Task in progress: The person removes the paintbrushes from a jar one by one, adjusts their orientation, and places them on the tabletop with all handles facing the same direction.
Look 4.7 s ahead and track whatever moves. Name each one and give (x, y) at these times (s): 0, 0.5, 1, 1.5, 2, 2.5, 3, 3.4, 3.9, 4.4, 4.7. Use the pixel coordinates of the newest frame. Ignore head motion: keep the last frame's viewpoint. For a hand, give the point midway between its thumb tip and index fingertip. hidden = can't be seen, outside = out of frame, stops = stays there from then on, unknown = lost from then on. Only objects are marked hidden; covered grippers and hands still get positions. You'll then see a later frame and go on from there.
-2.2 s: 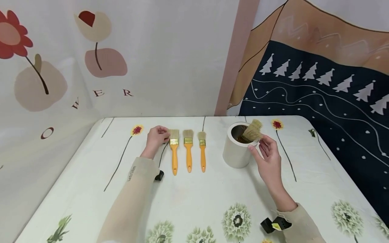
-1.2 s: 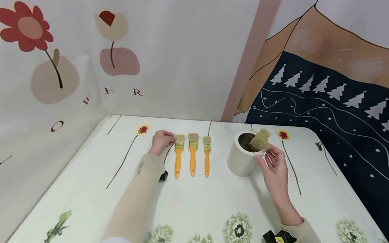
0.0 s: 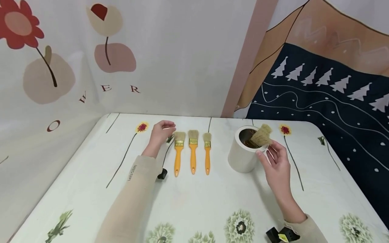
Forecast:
wide orange-handled paintbrush: (257, 140) (257, 140) (257, 140) (257, 140) (257, 140) (257, 140) (257, 140) (263, 142) (262, 141) (257, 136) (254, 130)
left hand: (168, 126) (176, 123) (185, 118) (199, 115) (217, 118) (238, 126) (254, 135) (255, 142) (254, 140) (249, 128) (242, 121)

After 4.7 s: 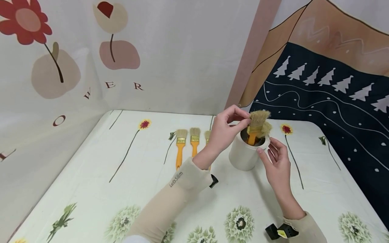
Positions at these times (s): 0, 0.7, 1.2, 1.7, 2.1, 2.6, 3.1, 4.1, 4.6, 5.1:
wide orange-handled paintbrush: (255, 128) (238, 116) (215, 119) (190, 123) (176, 130) (169, 139) (168, 145) (167, 149) stops
left hand: (244, 119) (219, 105) (195, 106) (171, 107) (160, 112) (157, 120) (157, 126) (156, 131) (156, 123) (168, 113)

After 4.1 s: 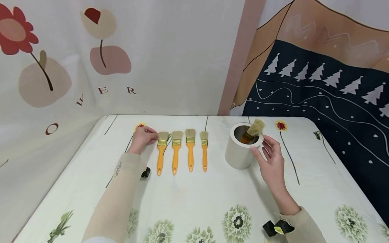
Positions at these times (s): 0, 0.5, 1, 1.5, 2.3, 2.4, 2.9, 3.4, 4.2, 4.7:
left hand: (151, 134) (151, 126) (161, 115) (188, 110) (232, 117) (236, 118) (248, 124) (249, 131) (247, 129) (244, 124)

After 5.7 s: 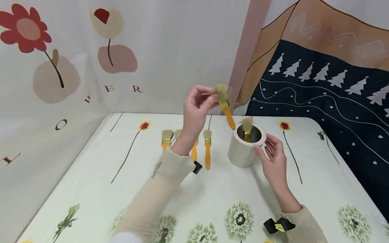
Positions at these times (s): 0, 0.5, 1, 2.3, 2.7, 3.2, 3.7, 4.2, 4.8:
narrow orange-handled paintbrush: (225, 107) (189, 108) (159, 117) (154, 146) stops
left hand: (210, 94) (169, 91) (142, 102) (145, 130) (145, 132) (144, 132) (145, 125) (159, 115) (184, 107)

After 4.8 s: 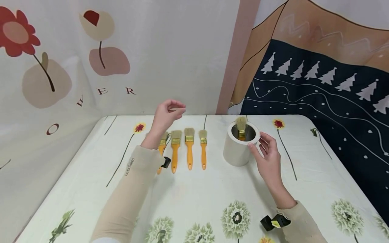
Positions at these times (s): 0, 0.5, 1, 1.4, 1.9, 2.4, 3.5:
narrow orange-handled paintbrush: (242, 130) (242, 130) (242, 130) (242, 130) (242, 130) (249, 129) (208, 99)
left hand: (178, 108) (200, 109) (218, 111) (229, 116) (235, 120) (243, 122) (195, 82)

